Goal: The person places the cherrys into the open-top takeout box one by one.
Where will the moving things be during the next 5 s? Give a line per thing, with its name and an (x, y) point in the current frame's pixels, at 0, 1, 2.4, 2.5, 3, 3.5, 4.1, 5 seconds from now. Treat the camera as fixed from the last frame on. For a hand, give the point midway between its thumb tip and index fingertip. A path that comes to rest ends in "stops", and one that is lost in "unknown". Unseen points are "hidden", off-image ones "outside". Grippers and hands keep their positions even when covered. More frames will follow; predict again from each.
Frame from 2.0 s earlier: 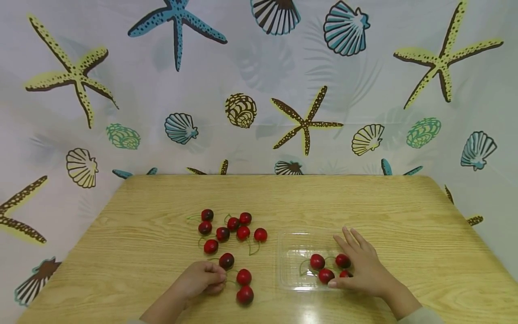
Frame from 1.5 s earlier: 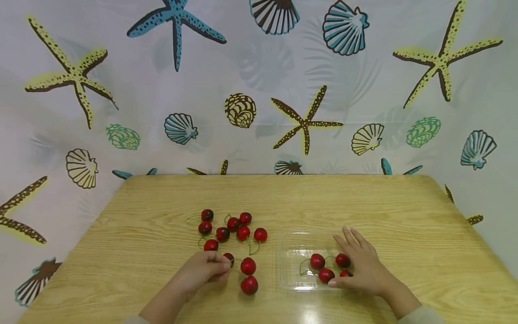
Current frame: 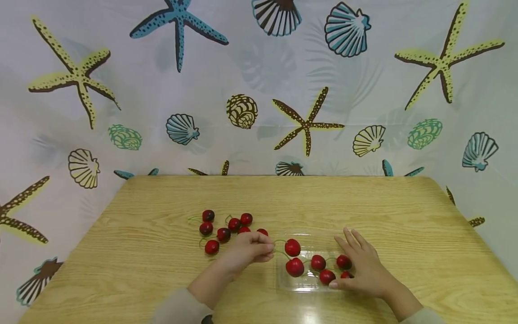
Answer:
pair of red cherries: (294, 257) (305, 260) (309, 271) (310, 272) (310, 271) (307, 272) stops
left hand: (258, 237) (271, 239) (281, 247) (282, 248) (282, 248) (278, 245) (268, 242) (241, 235)

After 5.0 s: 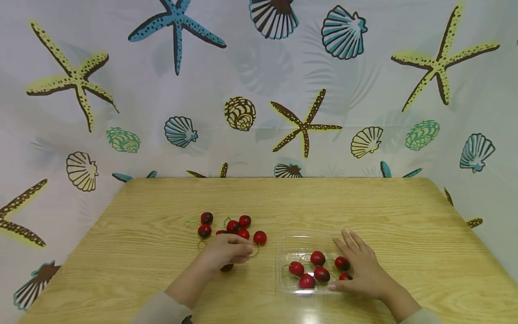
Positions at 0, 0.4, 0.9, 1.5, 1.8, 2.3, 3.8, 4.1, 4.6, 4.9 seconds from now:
pair of red cherries: (216, 243) (216, 243) (216, 243) (216, 243) (216, 243) (216, 243) (217, 251) (217, 249) (235, 243) (252, 245)
left hand: (240, 237) (224, 235) (206, 233) (191, 234) (187, 237) (191, 239) (192, 238) (193, 233) (208, 225) (223, 226)

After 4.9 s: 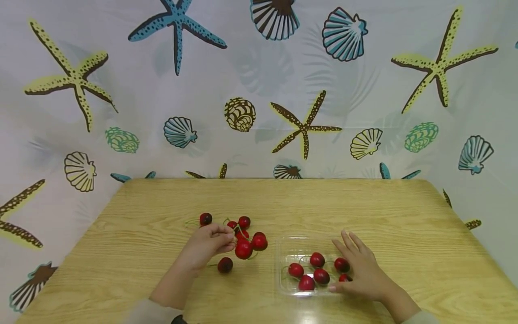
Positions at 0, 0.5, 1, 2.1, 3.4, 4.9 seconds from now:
pair of red cherries: (252, 247) (274, 252) (288, 257) (304, 268) (312, 274) (310, 275)
left hand: (223, 227) (244, 230) (257, 233) (275, 241) (283, 245) (275, 238)

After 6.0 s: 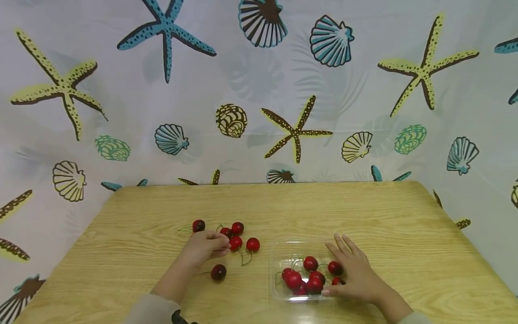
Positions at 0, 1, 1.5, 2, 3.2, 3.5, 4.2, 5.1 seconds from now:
left hand: (218, 232) (187, 230) (182, 231) (176, 230) (179, 218) (184, 217) (181, 216) (189, 205)

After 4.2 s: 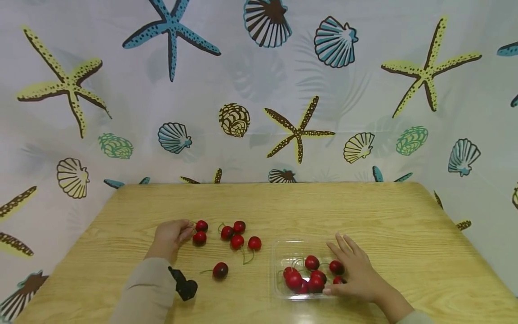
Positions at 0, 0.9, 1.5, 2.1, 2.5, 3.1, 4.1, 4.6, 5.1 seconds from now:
pair of red cherries: (201, 232) (211, 223) (239, 223) (271, 233) (282, 241) (290, 251) (292, 255) stops
left hand: (183, 214) (192, 203) (217, 201) (249, 208) (260, 214) (270, 222) (279, 228) stops

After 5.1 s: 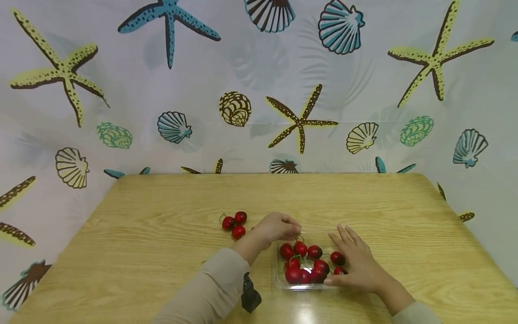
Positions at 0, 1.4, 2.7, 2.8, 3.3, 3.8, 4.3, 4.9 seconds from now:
left hand: (283, 221) (238, 219) (198, 232) (196, 233) (194, 240) (198, 249) stops

